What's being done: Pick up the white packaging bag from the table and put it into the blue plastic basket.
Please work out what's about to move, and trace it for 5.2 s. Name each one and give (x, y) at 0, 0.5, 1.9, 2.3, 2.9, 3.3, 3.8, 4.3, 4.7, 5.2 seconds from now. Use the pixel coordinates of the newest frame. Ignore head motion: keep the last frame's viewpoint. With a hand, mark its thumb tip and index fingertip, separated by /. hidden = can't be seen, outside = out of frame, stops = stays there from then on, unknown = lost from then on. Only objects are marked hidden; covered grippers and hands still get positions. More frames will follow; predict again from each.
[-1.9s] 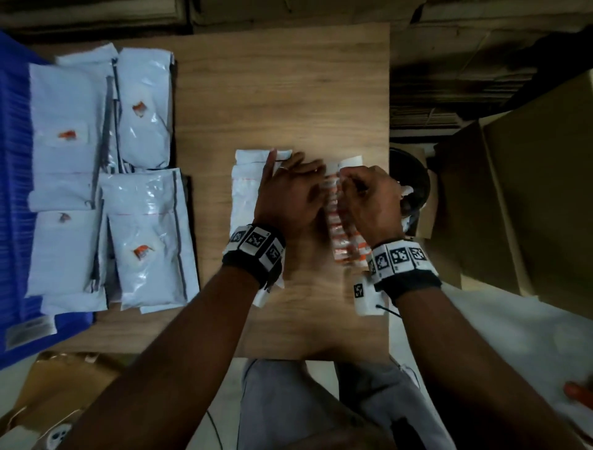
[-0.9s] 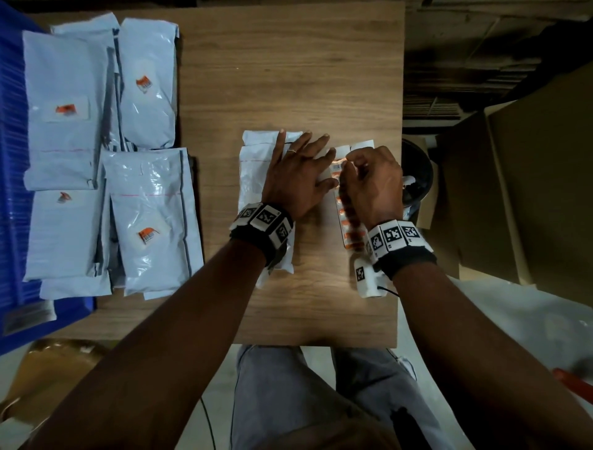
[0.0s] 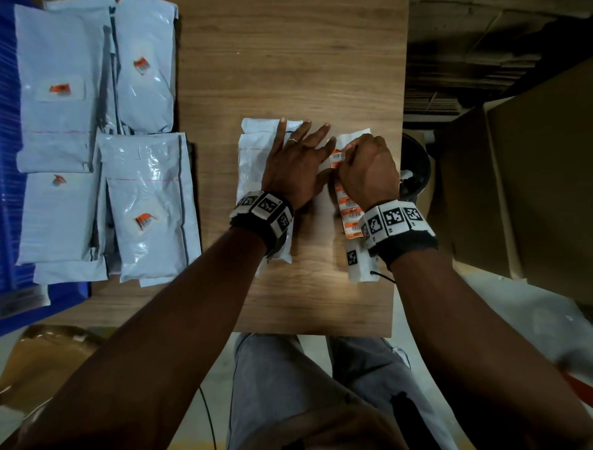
orange barcode sticker: (337, 156) (338, 157) (282, 170) (265, 189) (264, 200) (264, 196) stops
left hand: (334, 167)/(332, 138) (336, 167)/(329, 138) (214, 171)/(221, 166) (246, 188)/(247, 202) (252, 200)/(251, 205) (253, 194)/(249, 202) (253, 191)/(251, 199) (255, 187)/(248, 196) (254, 183)/(245, 195) (251, 183)/(244, 194)
right hand: (351, 152)/(356, 148) (352, 155)/(355, 151) (294, 179)/(296, 177) (276, 196)/(279, 192) (276, 202)/(288, 196) (274, 197)/(290, 198) (275, 194)/(291, 195) (273, 194)/(291, 194) (277, 189)/(291, 194) (284, 192)/(291, 194)

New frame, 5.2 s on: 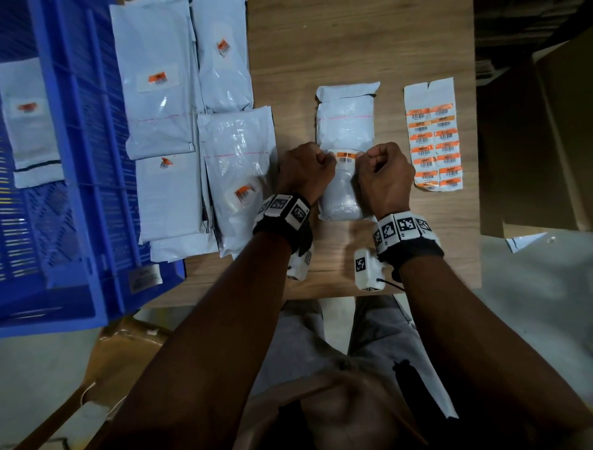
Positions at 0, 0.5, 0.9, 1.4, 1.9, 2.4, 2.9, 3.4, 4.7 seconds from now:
white packaging bag with folded flap: (346, 150) (346, 150) (346, 150) (348, 158) (372, 144) (404, 118) (333, 90) outside (53, 91)
orange barcode sticker: (346, 157) (347, 158) (346, 158) (349, 162) (374, 143) (411, 116) (338, 78) outside (67, 100)
left hand: (333, 150)/(325, 162) (334, 153)/(325, 164) (333, 150)/(321, 163) (328, 161)/(318, 160) (337, 135)/(338, 134) (356, 115)/(359, 119) (264, 86)/(269, 86) outside (82, 156)/(63, 125)
right hand: (365, 154)/(370, 156) (364, 160)/(371, 156) (363, 159)/(369, 157) (373, 163)/(377, 165) (405, 155)/(401, 159) (443, 125)/(438, 125) (380, 86)/(385, 90) (14, 90)/(32, 91) (79, 90)/(105, 64)

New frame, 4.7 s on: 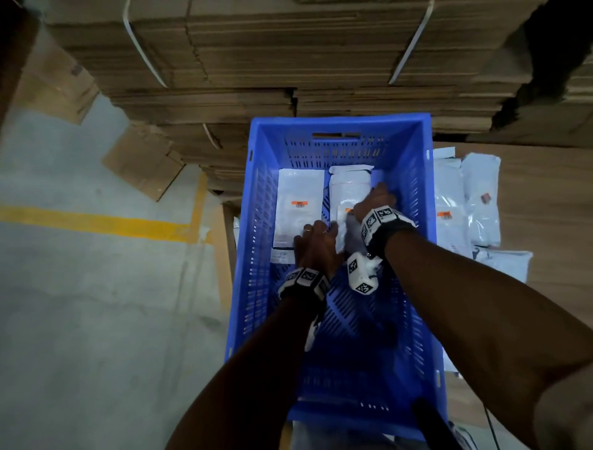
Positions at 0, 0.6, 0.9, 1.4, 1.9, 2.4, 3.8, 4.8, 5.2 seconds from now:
white packaging bag with folded flap: (347, 204) (340, 213) (340, 213) (353, 220) stops
white packaging bag: (503, 264) (503, 264) (503, 264) (503, 264) (503, 264) (520, 325) outside outside outside
left hand: (347, 254)/(332, 225) (333, 254)/(321, 226) (333, 254)/(322, 228) (387, 232)/(385, 220) (505, 328)/(481, 301) (496, 343)/(478, 322) (567, 309)/(557, 270) (575, 331)/(571, 274) (567, 331)/(566, 274)
right hand: (359, 205)/(378, 189) (356, 199)/(355, 187) (358, 199)/(357, 187) (472, 174)/(462, 164) (516, 311)/(524, 295) (519, 318)/(523, 310) outside outside outside

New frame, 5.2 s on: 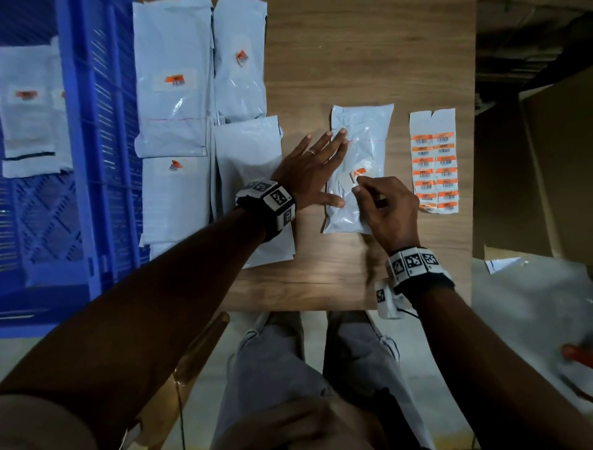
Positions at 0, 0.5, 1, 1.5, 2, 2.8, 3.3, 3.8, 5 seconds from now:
torn orange barcode sticker: (359, 174) (357, 175) (359, 175) (357, 176) (358, 176) (374, 183) (393, 181) (493, 175) hidden
left hand: (340, 205)/(342, 144) (342, 205)/(351, 144) (341, 205)/(350, 144) (341, 205)/(349, 144) (342, 205)/(350, 144) (343, 205)/(349, 143) (344, 178)/(354, 153) (384, 176)/(388, 146) (381, 179)/(378, 152)
right hand: (361, 187)/(361, 180) (359, 186)/(359, 181) (356, 186)/(358, 179) (352, 183)/(355, 181) (357, 183)/(356, 184) (386, 182)/(385, 186) (398, 180)/(388, 172) (462, 176)/(459, 168) (494, 152)/(488, 147)

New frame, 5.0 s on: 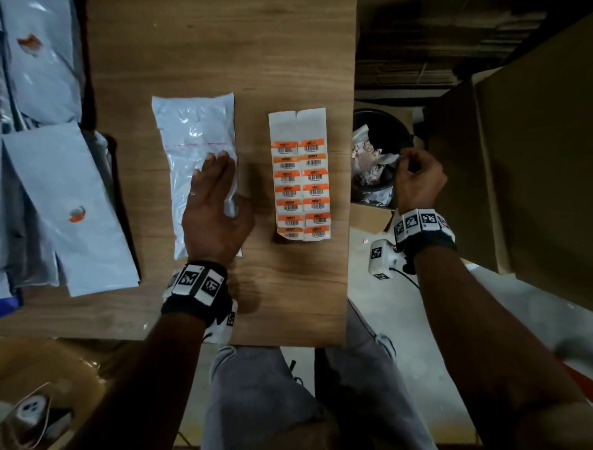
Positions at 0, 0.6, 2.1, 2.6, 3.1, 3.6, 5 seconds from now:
orange barcode sticker: (284, 147) (284, 147) (284, 147) (284, 147) (280, 148) (283, 149) (213, 189)
left hand: (237, 196)/(227, 164) (239, 194)/(227, 165) (288, 171)/(290, 117) (289, 178)/(288, 127) (284, 177)/(289, 127) (287, 176)/(289, 124) (188, 197)/(190, 199)
right hand: (407, 157)/(402, 149) (407, 161)/(403, 155) (326, 141)/(322, 134) (292, 152)/(294, 158) (293, 153)/(286, 161) (293, 159)/(289, 162) (223, 196)/(226, 200)

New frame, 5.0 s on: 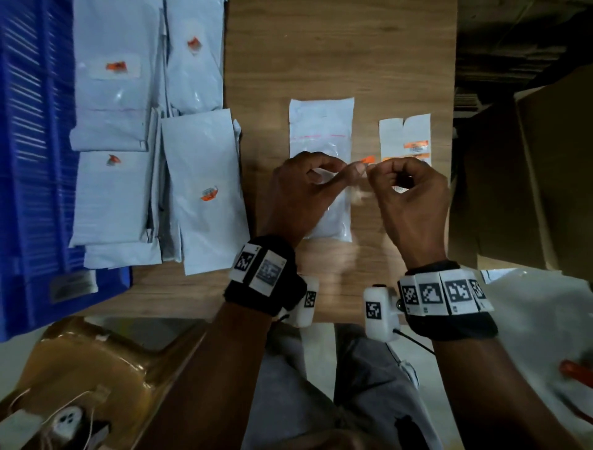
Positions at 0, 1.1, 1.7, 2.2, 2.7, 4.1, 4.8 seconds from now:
orange barcode sticker: (368, 161) (324, 171) (320, 171) stops
left hand: (359, 164)/(346, 170) (313, 176)/(316, 187) (309, 182)/(312, 194) (305, 182)/(302, 191) (300, 176)/(296, 186) (302, 178)/(292, 183) (299, 172)/(290, 179)
right hand: (376, 168)/(374, 172) (339, 172)/(336, 175) (337, 166)/(335, 172) (335, 164)/(340, 167) (331, 156)/(339, 164) (330, 157)/(336, 167) (331, 157)/(335, 167)

